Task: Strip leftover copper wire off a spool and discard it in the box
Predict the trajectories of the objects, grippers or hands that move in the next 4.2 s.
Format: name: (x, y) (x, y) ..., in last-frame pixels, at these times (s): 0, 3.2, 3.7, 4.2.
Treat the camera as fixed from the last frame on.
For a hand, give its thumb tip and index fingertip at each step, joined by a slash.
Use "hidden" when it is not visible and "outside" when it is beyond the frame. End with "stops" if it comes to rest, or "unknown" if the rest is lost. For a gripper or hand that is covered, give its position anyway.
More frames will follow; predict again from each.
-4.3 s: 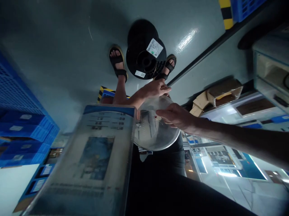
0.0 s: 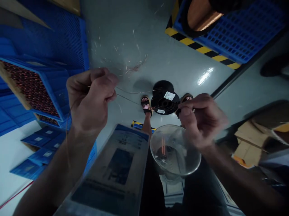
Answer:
blue-handled wire cutters: hidden outside (175, 94) (195, 67)
leftover copper wire: (138, 96) (144, 86) (153, 80) hidden
left hand: (114, 88)/(105, 102) (141, 78)/(146, 90) (150, 80)/(155, 88) (133, 72)/(132, 90)

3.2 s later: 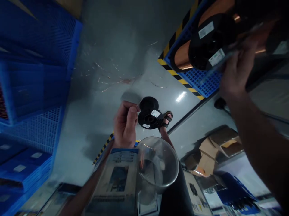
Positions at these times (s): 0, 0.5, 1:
blue-handled wire cutters: (218, 67) (162, 119) (178, 96)
leftover copper wire: (139, 110) (148, 108) hidden
left hand: (137, 104)/(139, 114) (145, 109)/(148, 115) (131, 98)/(125, 110)
right hand: (233, 52)/(227, 42) (164, 132)/(154, 112) (176, 104)/(176, 90)

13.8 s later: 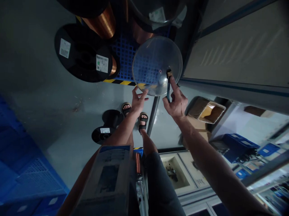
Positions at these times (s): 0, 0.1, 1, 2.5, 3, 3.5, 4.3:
clear plastic dome cover: (157, 66) (155, 67) (158, 62) (162, 62) (160, 63) (160, 61) (157, 61)
blue-handled wire cutters: (169, 84) (170, 85) (177, 83) hidden hidden (179, 80) (188, 84)
left hand: (145, 90)/(138, 87) (145, 90)/(138, 87) (148, 89)/(136, 82) (158, 97)/(138, 79) (155, 96)/(137, 80) (151, 95)/(135, 81) (153, 96)/(151, 76)
right hand: (164, 98)/(169, 80) (168, 102)/(173, 81) (175, 97)/(183, 73) unknown

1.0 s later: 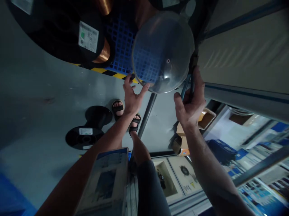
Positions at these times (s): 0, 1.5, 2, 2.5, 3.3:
blue-handled wire cutters: (191, 77) hidden hidden (189, 75) (196, 83)
left hand: (147, 85)/(132, 75) (156, 95)/(135, 71) (152, 94)/(133, 72) (148, 92)/(131, 74) (151, 94)/(154, 68)

